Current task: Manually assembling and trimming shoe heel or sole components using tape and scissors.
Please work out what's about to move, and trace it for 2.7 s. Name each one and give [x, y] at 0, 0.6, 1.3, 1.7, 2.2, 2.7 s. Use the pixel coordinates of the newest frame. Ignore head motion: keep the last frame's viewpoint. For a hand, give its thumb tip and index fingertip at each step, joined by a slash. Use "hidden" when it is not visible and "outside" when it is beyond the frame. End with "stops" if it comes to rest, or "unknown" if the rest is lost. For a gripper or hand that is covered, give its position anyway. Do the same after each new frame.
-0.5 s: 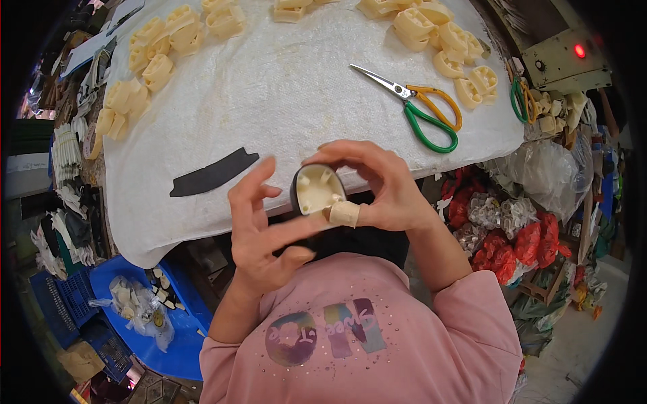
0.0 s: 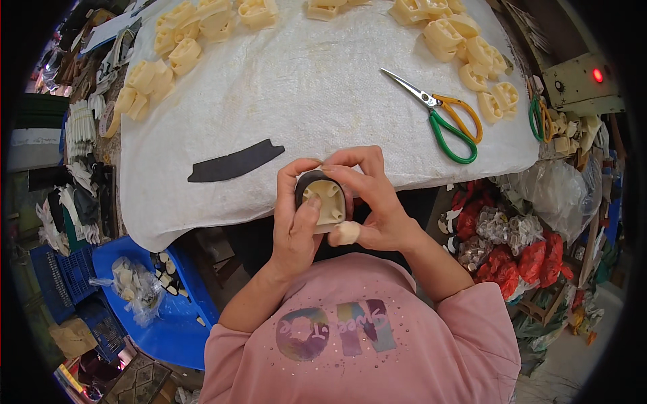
cream plastic heel block with black wrap: [321, 200] [331, 204] [328, 198] [328, 199] [323, 182] [333, 195]
left hand: [312, 200]/[315, 161] [299, 184]/[316, 148] [325, 202]/[311, 159] [338, 214]/[310, 153] [349, 219]/[292, 143] [330, 206]/[326, 163]
right hand: [326, 218]/[320, 172] [326, 189]/[305, 173] [336, 180]/[320, 167] [325, 191]/[317, 170] [326, 199]/[321, 155] [338, 168]/[335, 163]

